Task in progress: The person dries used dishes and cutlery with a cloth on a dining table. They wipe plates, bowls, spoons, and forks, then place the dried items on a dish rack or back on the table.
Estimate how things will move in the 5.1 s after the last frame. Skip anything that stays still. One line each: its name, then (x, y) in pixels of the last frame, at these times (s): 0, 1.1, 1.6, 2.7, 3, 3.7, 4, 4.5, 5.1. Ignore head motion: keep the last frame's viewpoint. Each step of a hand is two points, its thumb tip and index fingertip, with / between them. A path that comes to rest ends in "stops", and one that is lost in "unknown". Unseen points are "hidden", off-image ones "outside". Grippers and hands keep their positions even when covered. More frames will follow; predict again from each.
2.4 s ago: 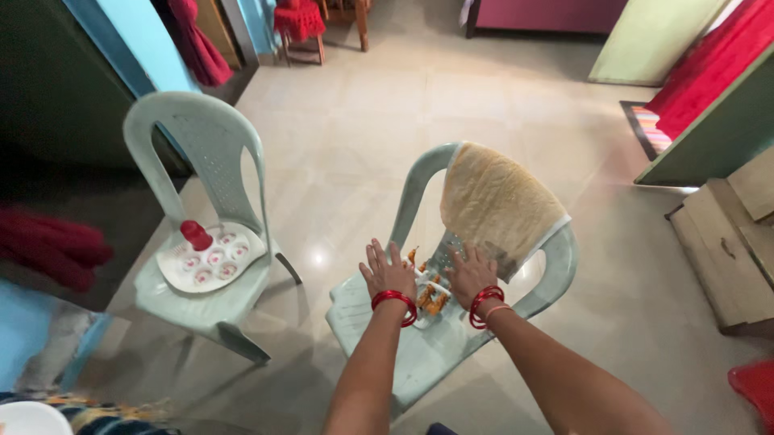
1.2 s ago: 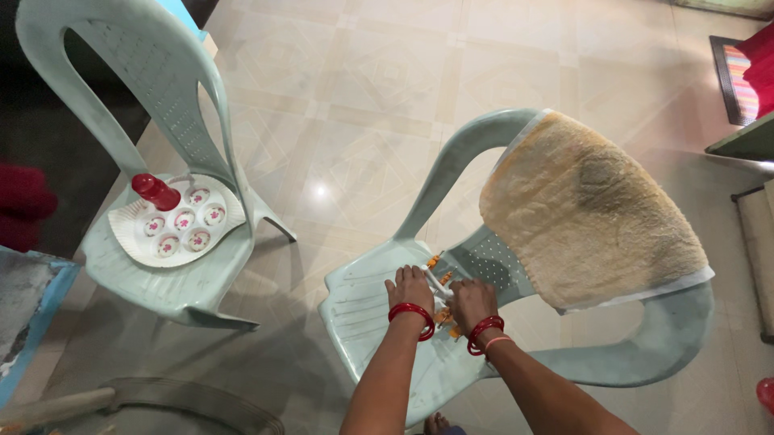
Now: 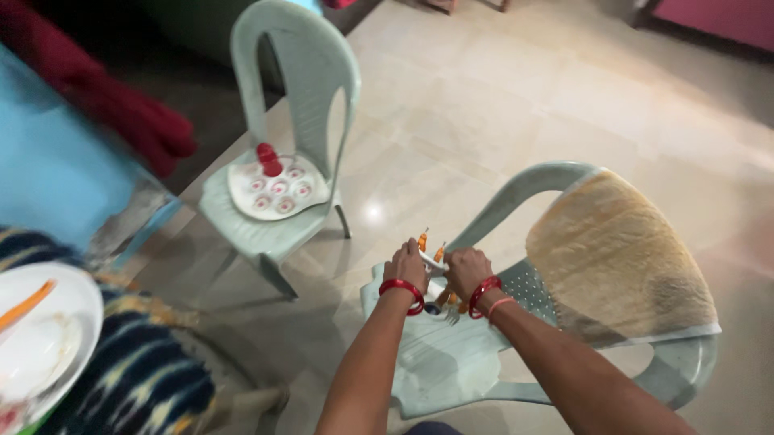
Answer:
white cutlery stand with hanging orange utensils: (435, 278) (302, 378) outside outside outside outside outside outside outside
left hand: (423, 272)/(411, 246) (241, 361)/(213, 345) outside outside outside outside outside outside outside
right hand: (447, 275)/(448, 265) (294, 336)/(274, 319) outside outside outside outside outside outside outside

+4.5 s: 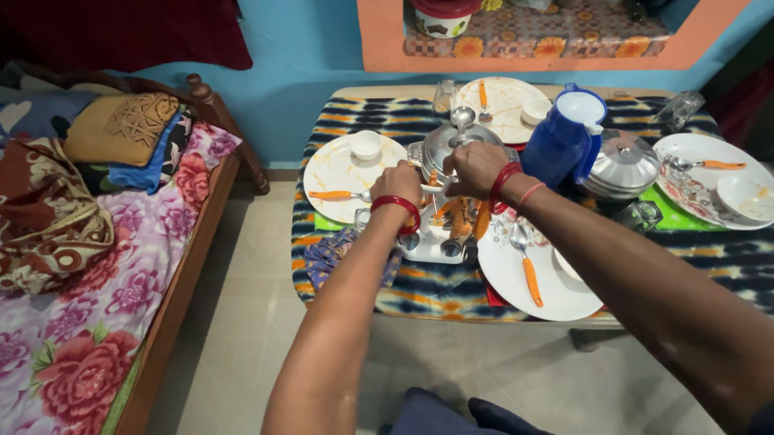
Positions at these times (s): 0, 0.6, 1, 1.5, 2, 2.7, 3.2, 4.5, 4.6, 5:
purple patterned cloth: (335, 257) (335, 257) (326, 266) (430, 269) (392, 266) stops
pair of orange-handled spoons: hidden hidden hidden hidden hidden (407, 207) (401, 210) (376, 202) (377, 201) (378, 211)
left hand: (411, 171)/(406, 171) (415, 176)/(399, 165) (391, 187)/(382, 165) (379, 195)/(379, 187) (392, 198)/(394, 190) (409, 224)/(405, 199) (404, 217)/(400, 204) (392, 204)/(391, 189) (396, 203)/(394, 188) (399, 220)/(395, 205)
right hand: (450, 196)/(449, 174) (376, 294)/(361, 282) (331, 287)/(325, 279) (393, 288)/(386, 278) (413, 244)/(427, 209) (406, 235)/(409, 215) (401, 232)/(400, 232) (401, 224)/(414, 203) (402, 224)/(412, 206) (407, 227)/(404, 222)

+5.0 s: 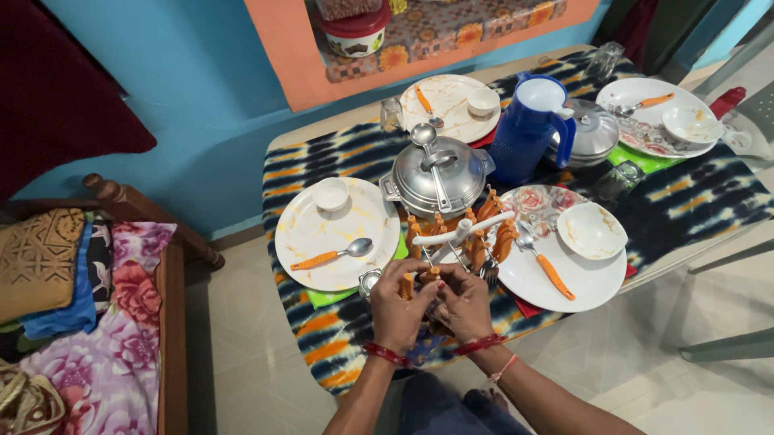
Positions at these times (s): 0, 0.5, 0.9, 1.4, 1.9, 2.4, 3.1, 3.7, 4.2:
clear drinking glass: (369, 284) (369, 284) (369, 284) (369, 284) (369, 284) (369, 284) (369, 284) (352, 298) (346, 281)
pair of orange-handled spoons: (411, 283) (415, 281) (418, 278) (403, 307) (328, 342) (316, 325) (322, 317) (349, 315) (349, 315)
left hand: (438, 284)/(427, 268) (436, 279)/(429, 259) (437, 278)/(430, 268) (430, 312)/(418, 289) (320, 313)/(329, 320) (318, 307)/(321, 311) (339, 331)/(319, 318) (354, 300)/(351, 274) (358, 292)/(350, 279)
right hand: (436, 280)/(430, 276) (435, 280)/(433, 270) (436, 286)/(434, 277) (433, 320)/(430, 314) (360, 368)/(364, 335) (344, 359)/(321, 337) (349, 357)/(337, 332) (360, 289)/(356, 275) (356, 291)/(353, 268)

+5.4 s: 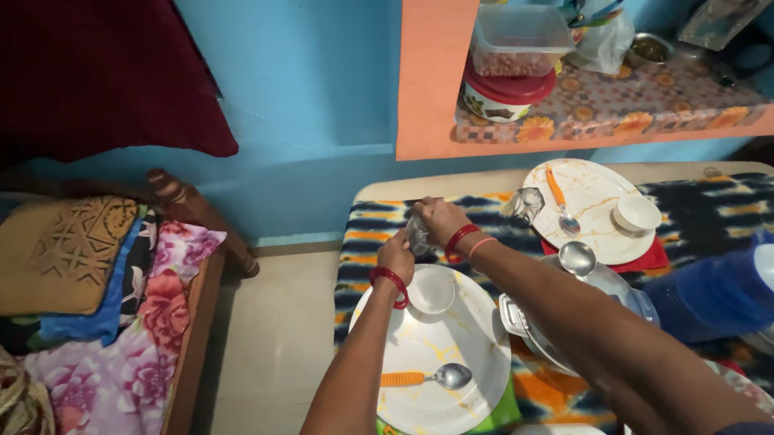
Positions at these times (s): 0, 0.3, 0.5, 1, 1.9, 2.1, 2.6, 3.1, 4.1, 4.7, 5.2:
left hand: (401, 250)/(410, 230) (396, 253)/(403, 232) (395, 253)/(403, 235) (394, 255)/(388, 236) (624, 384)/(631, 355) (704, 430)/(705, 400) outside outside outside outside outside
right hand: (415, 240)/(414, 211) (408, 243)/(410, 215) (403, 249)/(409, 221) (412, 252)/(402, 211) (635, 367)/(620, 338) (705, 407)/(688, 380) outside outside outside outside outside

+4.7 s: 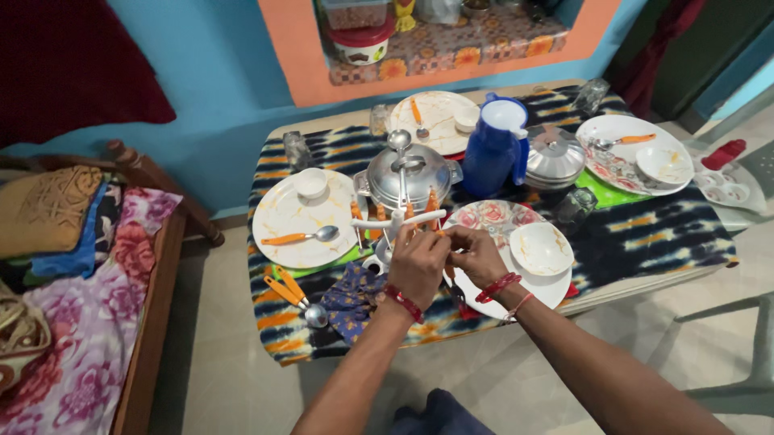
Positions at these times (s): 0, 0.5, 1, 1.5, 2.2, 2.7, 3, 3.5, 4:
orange-handled forks: (450, 275) (447, 271) (443, 286) (449, 289) (447, 290) (431, 319) (389, 331) (261, 315) (270, 295)
orange-handled fork: (452, 257) (444, 253) (455, 266) (451, 258) (444, 259) (443, 254) (432, 279) (412, 327) (316, 289)
left hand: (442, 247)/(445, 245) (441, 252)/(435, 244) (439, 249)/(434, 241) (435, 247)/(433, 248) (439, 262)/(434, 261) (425, 292)/(422, 287) (378, 307)/(376, 302) (229, 307)/(229, 306) (242, 297)/(248, 301)
right hand: (444, 257)/(438, 246) (444, 256)/(434, 245) (445, 247)/(444, 243) (445, 247)/(441, 240) (445, 247)/(440, 232) (442, 254)/(436, 242) (448, 258)/(442, 245) (416, 317)/(415, 304) (330, 281)/(334, 277)

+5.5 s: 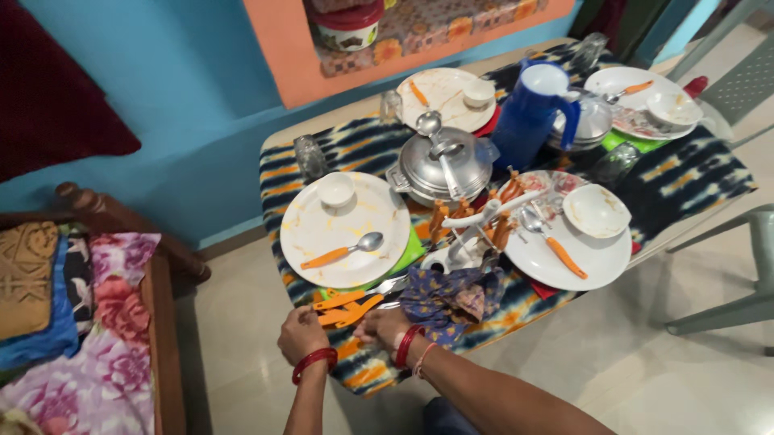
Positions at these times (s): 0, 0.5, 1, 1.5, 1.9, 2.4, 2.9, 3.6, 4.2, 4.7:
orange-handled spoon: hidden hidden hidden (512, 228) (520, 238) (528, 249) (523, 257) (513, 268) (471, 345) (322, 344)
orange-handled spoon: hidden hidden hidden hidden (519, 220) (519, 220) (515, 231) (541, 245) (466, 323) (347, 335)
left hand: (307, 315)/(309, 311) (365, 259)/(356, 249) (538, 228)/(537, 222) (525, 250)/(502, 223) (529, 244)/(518, 233) (537, 250)/(532, 243) (521, 259)/(516, 256) (516, 272)/(508, 260) (448, 329)/(447, 317) (322, 336)/(323, 326)
right hand: (364, 324)/(362, 323) (415, 338)/(409, 333) (551, 256)/(542, 250) (521, 241)/(515, 223) (521, 248)/(516, 239) (528, 248)/(519, 235) (508, 238)/(499, 231) (538, 253)/(529, 241) (468, 329)/(468, 323) (369, 345)/(338, 335)

